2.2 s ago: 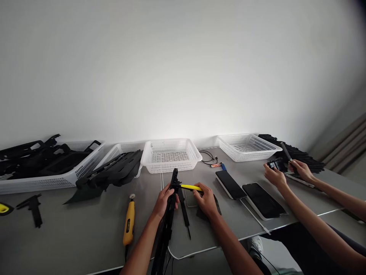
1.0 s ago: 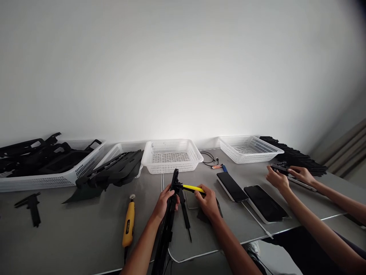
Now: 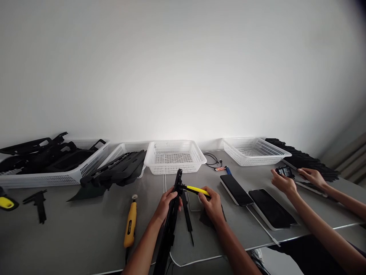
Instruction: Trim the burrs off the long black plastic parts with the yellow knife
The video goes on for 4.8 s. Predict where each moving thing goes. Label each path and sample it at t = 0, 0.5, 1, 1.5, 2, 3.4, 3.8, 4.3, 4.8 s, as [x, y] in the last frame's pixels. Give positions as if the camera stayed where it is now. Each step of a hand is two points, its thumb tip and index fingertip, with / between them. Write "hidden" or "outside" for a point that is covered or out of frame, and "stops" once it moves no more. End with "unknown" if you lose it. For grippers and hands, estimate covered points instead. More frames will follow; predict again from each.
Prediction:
long black plastic part: [171, 218] [171, 217] [172, 218] [173, 217] [172, 216] [173, 217] [184, 215] [185, 215] [182, 215]
yellow utility knife: [197, 190] [198, 189] [197, 190] [200, 182] [200, 182] [192, 193] stops
left hand: [178, 192]/[182, 191] [178, 191]/[181, 193] [179, 192]/[180, 194] [181, 194]/[182, 194] [176, 191]/[184, 189] [168, 186]/[175, 188] [173, 188]/[174, 187] [174, 189]/[175, 187] [170, 187]/[175, 187]
right hand: [199, 193]/[200, 197] [199, 192]/[200, 196] [199, 191]/[199, 195] [202, 186]/[202, 189] [202, 187]/[200, 189] [192, 197]/[192, 196] [190, 198]/[189, 196] stops

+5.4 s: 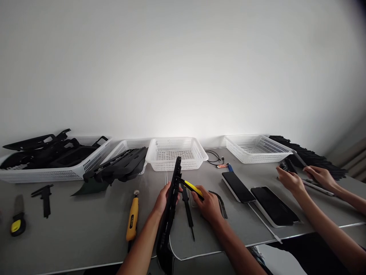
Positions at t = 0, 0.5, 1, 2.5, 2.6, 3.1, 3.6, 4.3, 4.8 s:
long black plastic part: [170, 206] [169, 205] [169, 200] [173, 195] [173, 195] [170, 191] [174, 188] [178, 190] [174, 188]
yellow utility knife: [193, 188] [194, 187] [192, 190] [198, 181] [194, 185] [193, 189] stops
left hand: [171, 181]/[180, 190] [172, 185]/[177, 185] [171, 182]/[177, 181] [173, 190]/[179, 177] [173, 190]/[177, 176] [170, 184]/[172, 174] [173, 185]/[177, 179] [174, 187]/[177, 178] [172, 184]/[178, 180]
right hand: [193, 192]/[193, 190] [194, 192]/[195, 190] [192, 194]/[191, 191] [200, 185]/[198, 183] [197, 188]/[195, 185] [193, 192]/[191, 189] [193, 194]/[192, 196] [192, 194]/[193, 199] [192, 194]/[191, 196]

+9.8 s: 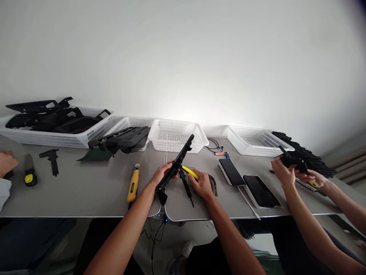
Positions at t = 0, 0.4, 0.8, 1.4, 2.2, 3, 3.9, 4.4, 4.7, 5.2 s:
yellow utility knife: [190, 173] [190, 173] [191, 169] [189, 172] [185, 174] [182, 175] [182, 176] [183, 174] [186, 174] [186, 171]
right hand: [188, 174]/[189, 179] [188, 174]/[188, 179] [189, 172]/[190, 179] [188, 174]/[186, 176] [183, 176]/[182, 170] [179, 178]/[179, 168] [179, 178]/[180, 168] [180, 176]/[179, 167] [184, 175]/[185, 171] [186, 173]/[184, 170]

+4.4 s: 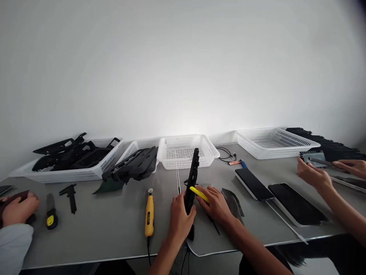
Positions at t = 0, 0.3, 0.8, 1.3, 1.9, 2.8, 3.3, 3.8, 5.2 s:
long black plastic part: [191, 189] [187, 191] [185, 186] [187, 182] [185, 179] [189, 179] [191, 179] [179, 176] [181, 176]
yellow utility knife: [200, 194] [203, 194] [202, 190] [205, 185] [206, 185] [205, 183] [207, 181] [202, 187] [198, 189]
left hand: [193, 204]/[186, 192] [186, 200]/[187, 197] [183, 198]/[184, 194] [188, 207]/[184, 191] [184, 199]/[180, 191] [193, 206]/[186, 193] [191, 203]/[188, 194] [187, 200]/[182, 192] [192, 204]/[184, 190]
right hand: [197, 197]/[194, 187] [202, 196]/[202, 191] [203, 193]/[200, 190] [206, 188]/[204, 185] [209, 187]/[206, 184] [205, 187]/[204, 183] [207, 185]/[206, 185] [203, 191]/[201, 189] [202, 196]/[195, 185]

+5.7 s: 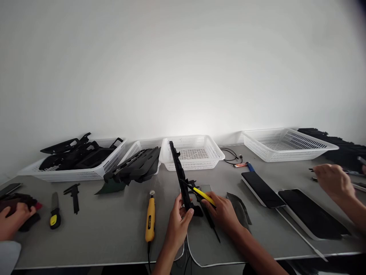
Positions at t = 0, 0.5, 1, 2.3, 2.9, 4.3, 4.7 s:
long black plastic part: [181, 178] [180, 176] [181, 175] [189, 177] [195, 178] [189, 175] [183, 171]
left hand: [192, 206]/[185, 192] [189, 205]/[182, 190] [183, 200]/[183, 193] [184, 199]/[183, 197] [186, 201]/[184, 196] [188, 204]/[186, 193] [188, 204]/[184, 192]
right hand: [204, 199]/[204, 198] [202, 202]/[205, 203] [203, 204]/[206, 206] [202, 200]/[200, 197] [203, 200]/[202, 197] [202, 201]/[202, 200] [204, 199]/[204, 198]

